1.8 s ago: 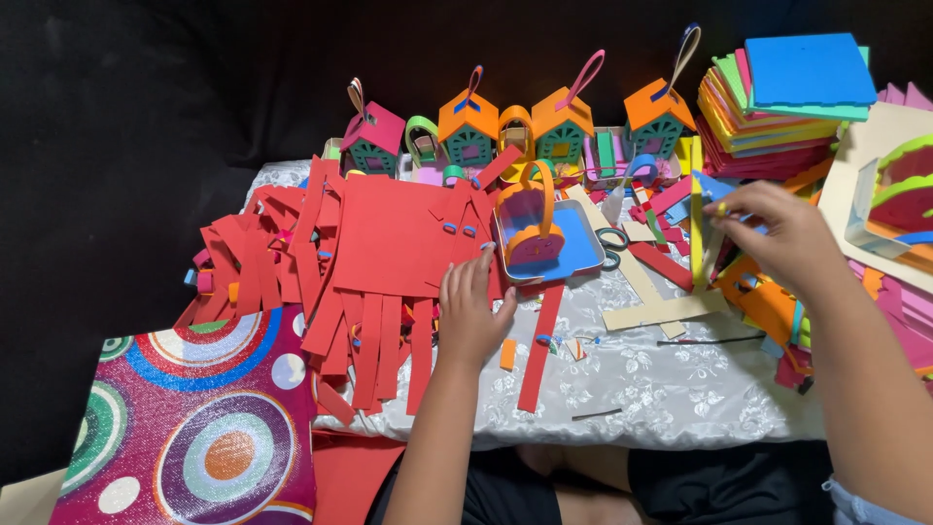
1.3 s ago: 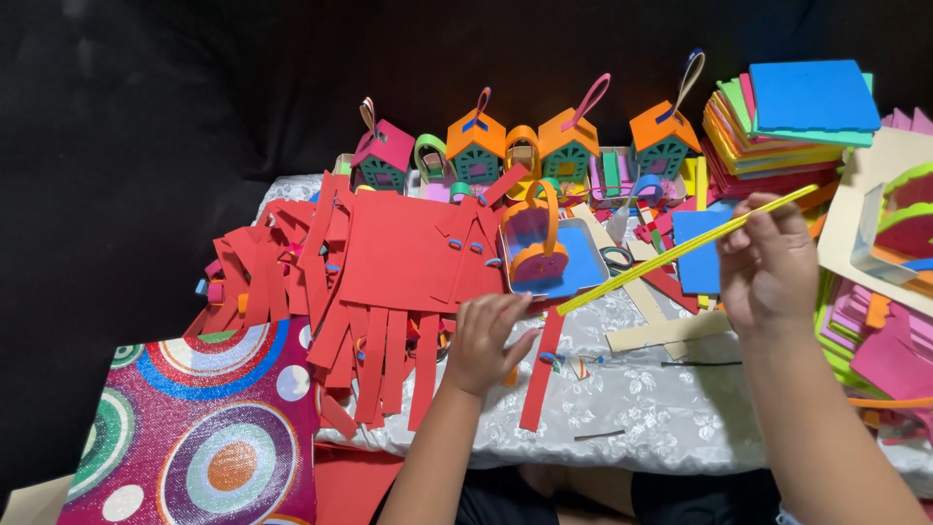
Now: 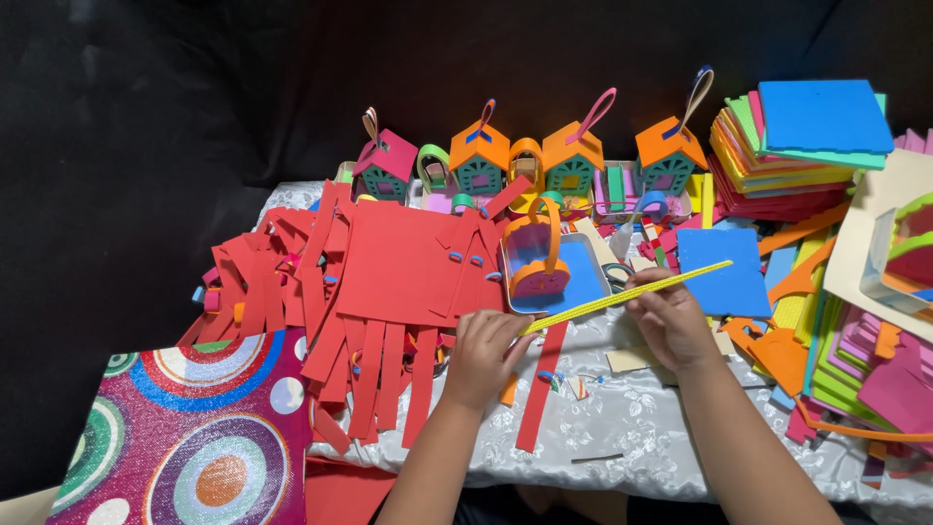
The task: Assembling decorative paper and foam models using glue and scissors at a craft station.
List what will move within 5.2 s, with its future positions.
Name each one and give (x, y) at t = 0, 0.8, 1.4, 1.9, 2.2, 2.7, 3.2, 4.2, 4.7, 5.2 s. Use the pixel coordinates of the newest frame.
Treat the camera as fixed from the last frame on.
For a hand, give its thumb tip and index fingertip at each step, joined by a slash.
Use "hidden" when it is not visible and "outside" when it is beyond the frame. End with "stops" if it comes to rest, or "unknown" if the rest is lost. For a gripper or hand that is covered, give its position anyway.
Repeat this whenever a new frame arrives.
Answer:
yellow foam strip: (627, 296) (635, 298) (640, 298) (665, 281) (634, 287) (619, 290) (641, 275) (608, 287) (599, 304) (579, 304)
left hand: (535, 337)/(534, 319) (533, 332)/(531, 317) (534, 332)/(532, 316) (535, 325)/(538, 310) (531, 319)/(533, 318) (540, 321)/(536, 312) stops
right hand: (642, 295)/(639, 277) (607, 316)/(601, 296) (607, 312)/(597, 295) (613, 291)/(600, 283) (584, 299)/(573, 284) (570, 306)/(557, 290) (583, 301)/(584, 282) (619, 293)/(607, 291) (600, 308)/(589, 302) (598, 305)/(584, 304)

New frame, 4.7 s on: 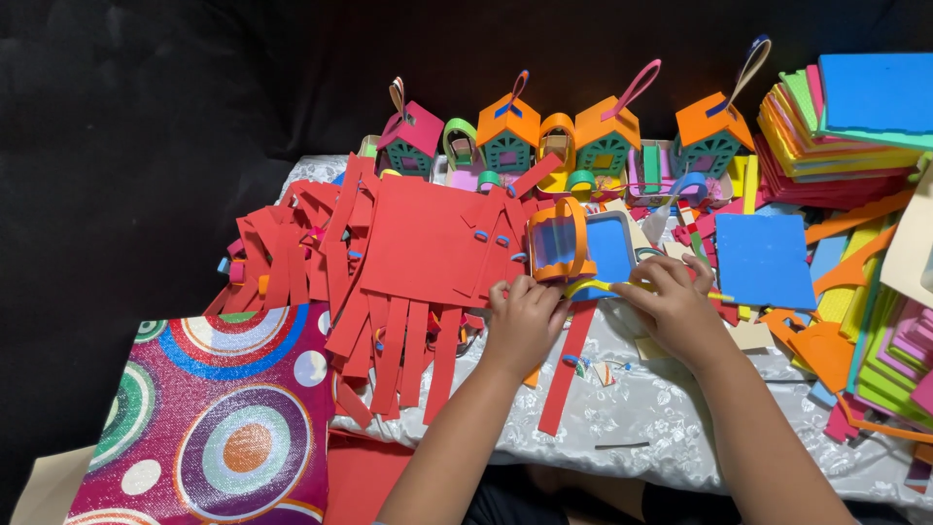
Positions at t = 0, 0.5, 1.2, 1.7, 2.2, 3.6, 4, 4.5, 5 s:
yellow foam strip: (630, 290) (608, 289) (594, 290) (594, 291) (596, 292) (673, 265) (671, 228) (668, 222) (686, 241)
dark-handled scissors: (649, 255) (649, 255) (649, 255) (649, 255) (649, 255) (649, 255) (660, 273) (680, 288) (660, 287)
left hand: (570, 303)/(562, 295) (571, 303)/(561, 296) (570, 304)/(568, 296) (571, 303)/(566, 297) (573, 302)/(566, 300) (581, 305)/(584, 285) (577, 272)/(580, 253) (574, 269)/(575, 249) (589, 275)/(594, 256)
right hand: (631, 294)/(619, 288) (628, 291)/(613, 290) (624, 293)/(611, 297) (625, 293)/(612, 296) (613, 296)/(612, 285) (665, 283)/(671, 276) (655, 285)/(661, 274) (671, 316)/(652, 310) (649, 298)/(638, 310)

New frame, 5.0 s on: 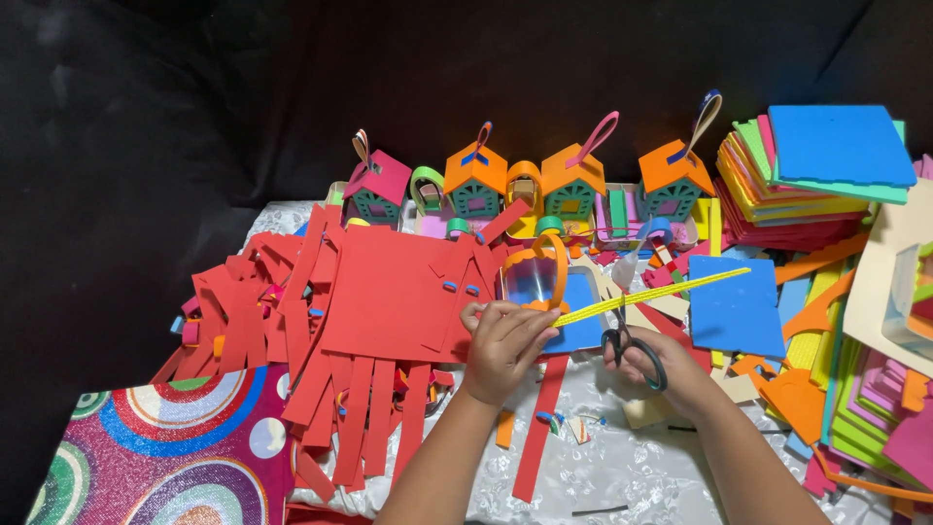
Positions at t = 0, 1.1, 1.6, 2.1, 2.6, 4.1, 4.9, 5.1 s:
yellow foam strip: (646, 295) (589, 308) (579, 312) (577, 321) (569, 322) (568, 333) (558, 342) (556, 343)
dark-handled scissors: (625, 338) (625, 336) (641, 324) (652, 323) (629, 302) stops
left hand: (553, 329)/(557, 310) (559, 324)/(565, 308) (550, 327)/(556, 311) (548, 335)/(549, 312) (549, 329)/(556, 313) (543, 353)/(542, 349) (527, 360)/(536, 356) (536, 356)/(538, 341)
right hand: (618, 344)/(608, 355) (617, 332)/(619, 368) (627, 341)/(640, 326) (671, 337)/(667, 317) (589, 327)/(574, 315) (607, 333)/(597, 324) (583, 346)/(571, 336) (581, 348)/(570, 337)

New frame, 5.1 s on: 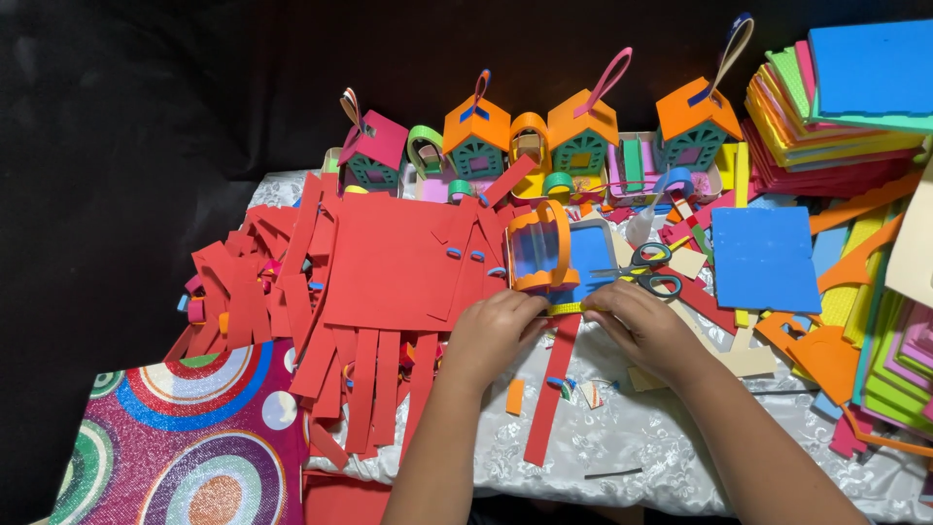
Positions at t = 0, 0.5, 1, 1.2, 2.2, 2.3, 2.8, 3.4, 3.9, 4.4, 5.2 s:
yellow foam strip: (564, 309) (568, 304) (571, 304) (571, 304) (570, 303) (570, 303) (573, 301) (579, 328) (576, 301) (562, 289) (562, 292)
white glue bottle: (640, 226) (640, 226) (640, 226) (640, 226) (640, 226) (640, 226) (640, 226) (647, 220) (705, 235) (791, 247) (772, 252)
left hand: (544, 323)/(546, 307) (551, 319)/(550, 303) (550, 315)/(554, 306) (551, 315)/(553, 307) (555, 314)/(552, 309) (555, 315)/(551, 307) (562, 311)/(555, 301) (590, 330)/(592, 310) (600, 314)/(598, 295) (584, 296)/(575, 286) (586, 299)/(581, 285)
right hand: (591, 314)/(579, 303) (590, 306)/(580, 298) (588, 308)/(579, 292) (589, 308)/(579, 292) (591, 316)/(579, 291) (593, 313)/(583, 290) (592, 311)/(583, 290) (637, 239)/(629, 217) (706, 236)/(706, 232) (811, 245)/(754, 244) (781, 251)/(731, 254)

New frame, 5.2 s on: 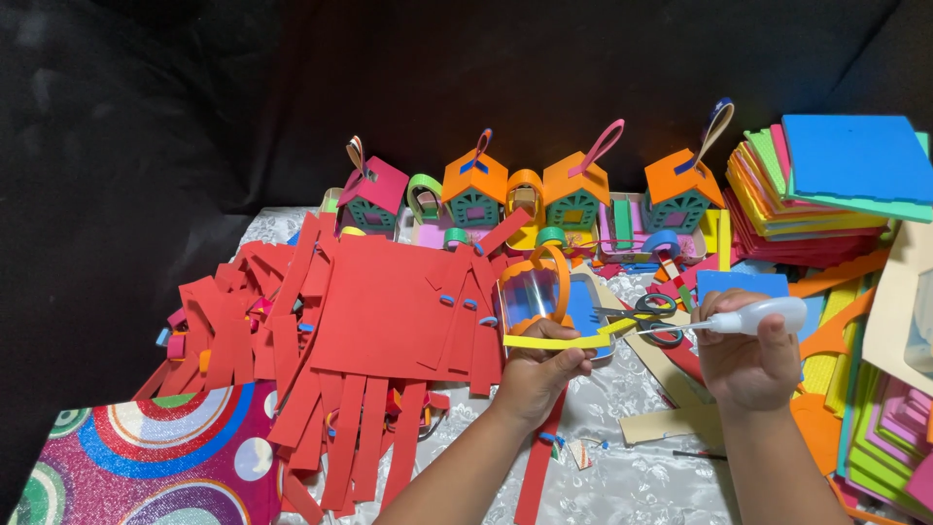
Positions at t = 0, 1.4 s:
yellow foam strip: (555, 343) (592, 365)
white glue bottle: (760, 318) (778, 315)
left hand: (580, 351)/(574, 337) (610, 381)/(612, 363)
right hand: (769, 318)/(721, 316) (797, 314)/(745, 313)

